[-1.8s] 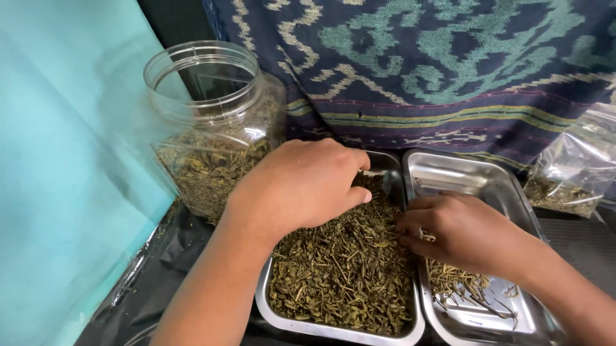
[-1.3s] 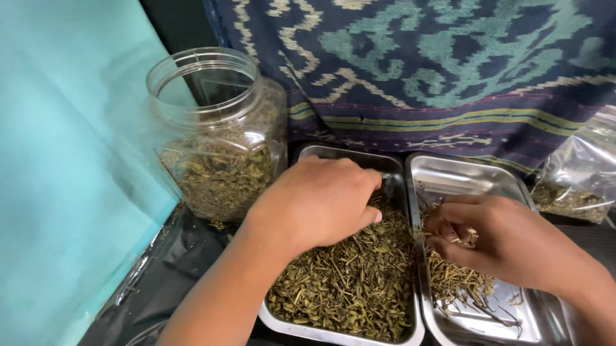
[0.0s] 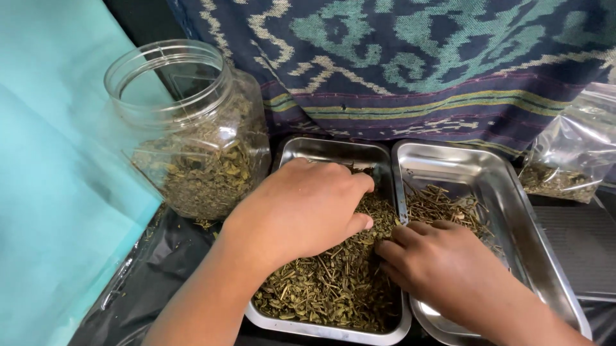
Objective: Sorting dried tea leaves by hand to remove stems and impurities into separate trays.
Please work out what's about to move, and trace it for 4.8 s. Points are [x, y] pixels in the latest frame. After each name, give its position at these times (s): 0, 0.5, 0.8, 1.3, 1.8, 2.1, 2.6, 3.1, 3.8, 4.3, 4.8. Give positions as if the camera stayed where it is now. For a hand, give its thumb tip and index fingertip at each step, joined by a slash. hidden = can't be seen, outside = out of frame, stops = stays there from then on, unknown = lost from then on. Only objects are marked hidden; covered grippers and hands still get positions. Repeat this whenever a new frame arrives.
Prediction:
small dried tea sprig: hidden hidden hidden hidden hidden hidden hidden hidden hidden [398, 235] [381, 225]
left hand: [364, 220]/[354, 203] [340, 223]/[320, 220] [335, 218]/[318, 210] [325, 212]/[314, 203] [329, 219]/[314, 210] [330, 222]/[325, 203] [335, 242]/[325, 243] [330, 224]/[323, 248] [334, 216]/[329, 231] [334, 210]/[325, 232] [362, 219]/[345, 233]
right hand: [381, 265]/[396, 263] [423, 251]/[424, 251] [398, 249]/[395, 216] [339, 263]/[352, 262] [417, 237]/[402, 232] [429, 250]/[423, 228] [390, 255]/[401, 251] [411, 232]/[409, 229] [380, 244]/[395, 247] [402, 240]/[404, 233] [388, 239]/[399, 246]

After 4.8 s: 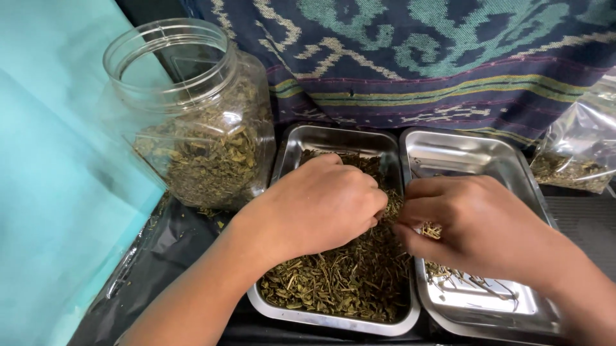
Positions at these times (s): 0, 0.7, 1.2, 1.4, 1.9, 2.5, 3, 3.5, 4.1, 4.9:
left hand: [371, 207]/[353, 222] [337, 197]/[320, 205] [330, 183]/[307, 190] [330, 187]/[303, 197] [343, 191]/[319, 203] [340, 187]/[315, 194] [330, 191]/[314, 203] [337, 212]/[319, 209] [331, 205]/[312, 205] [329, 210]/[306, 207]
right hand: [399, 228]/[410, 235] [348, 165]/[351, 165] [336, 172]/[340, 178] [335, 169]/[343, 184] [327, 162]/[318, 164] [326, 162]/[320, 170] [353, 181]/[342, 193] [372, 204]/[352, 185] [351, 216]/[358, 206] [355, 230]/[346, 222]

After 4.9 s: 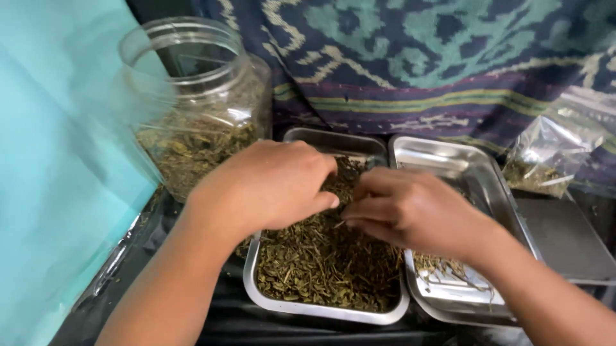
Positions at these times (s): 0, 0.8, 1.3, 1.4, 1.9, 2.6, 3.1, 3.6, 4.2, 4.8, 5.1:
left hand: [333, 204]/[310, 201] [339, 214]/[328, 196] [353, 227]/[330, 216] [355, 224]/[339, 207] [359, 206]/[353, 171] [357, 206]/[343, 189] [359, 205]/[343, 185] [357, 205]/[344, 187] [361, 206]/[346, 187] stops
right hand: [353, 225]/[346, 217] [395, 264]/[410, 246] [397, 251]/[395, 246] [405, 243]/[405, 243] [389, 275]/[397, 242] [383, 237]/[379, 212] [392, 223]/[391, 217] [410, 241]/[403, 220] [394, 234]/[376, 211] [393, 248]/[387, 222] [392, 241]/[385, 223]

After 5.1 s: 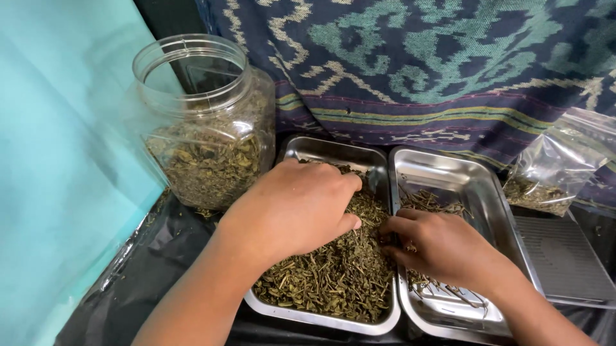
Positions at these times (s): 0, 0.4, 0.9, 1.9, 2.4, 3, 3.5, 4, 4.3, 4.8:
right hand: [387, 253]/[381, 235] [380, 255]/[373, 238] [389, 238]/[377, 221] [387, 251]/[384, 240] [389, 251]/[388, 242] [385, 249]/[377, 230] [386, 248]/[381, 238] [378, 251]/[369, 233] [377, 250]/[372, 242] [382, 250]/[382, 243]

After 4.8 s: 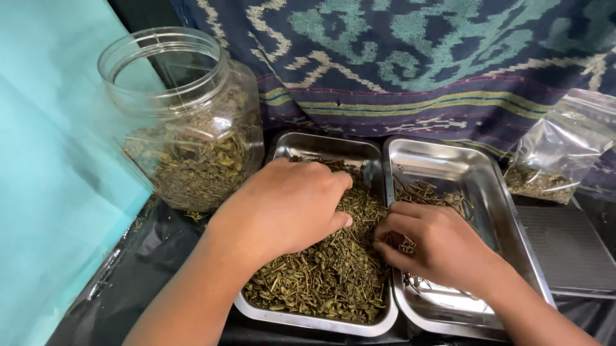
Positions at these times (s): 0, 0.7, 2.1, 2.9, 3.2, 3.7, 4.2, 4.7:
left hand: [347, 220]/[327, 211] [346, 219]/[331, 205] [341, 220]/[325, 207] [342, 218]/[333, 196] [342, 217]/[330, 195] [343, 221]/[326, 207] [341, 213]/[330, 194] [333, 200]/[314, 195]
right hand: [378, 247]/[378, 240] [368, 255]/[358, 237] [408, 250]/[395, 225] [385, 228]/[375, 223] [383, 227]/[381, 219] [424, 211]/[416, 212] [368, 191]/[355, 167] [332, 168]/[333, 174]

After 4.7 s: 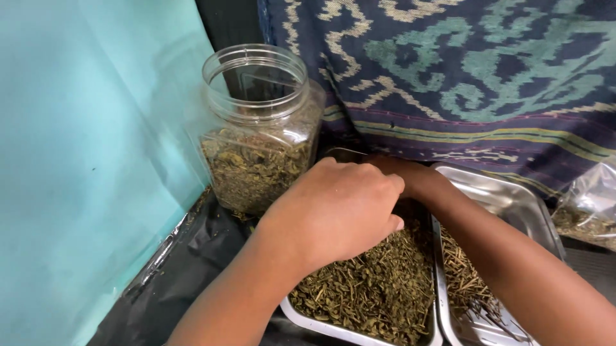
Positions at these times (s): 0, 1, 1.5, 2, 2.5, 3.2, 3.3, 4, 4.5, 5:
left hand: [399, 221]/[377, 214] [404, 229]/[385, 209] [394, 216]/[376, 209] [397, 219]/[381, 202] [397, 219]/[377, 205] [405, 226]/[386, 226] [384, 221]/[389, 238] [424, 242]/[396, 232] [423, 230]/[405, 234] [376, 233]/[364, 246]
right hand: [377, 188]/[376, 193] [404, 192]/[390, 203] [376, 187]/[365, 194] [377, 197]/[368, 202] [388, 215]/[373, 218] [445, 254]/[425, 234] [445, 262]/[425, 234] [426, 242]/[420, 233] [450, 245]/[450, 243] [491, 265]/[475, 246]

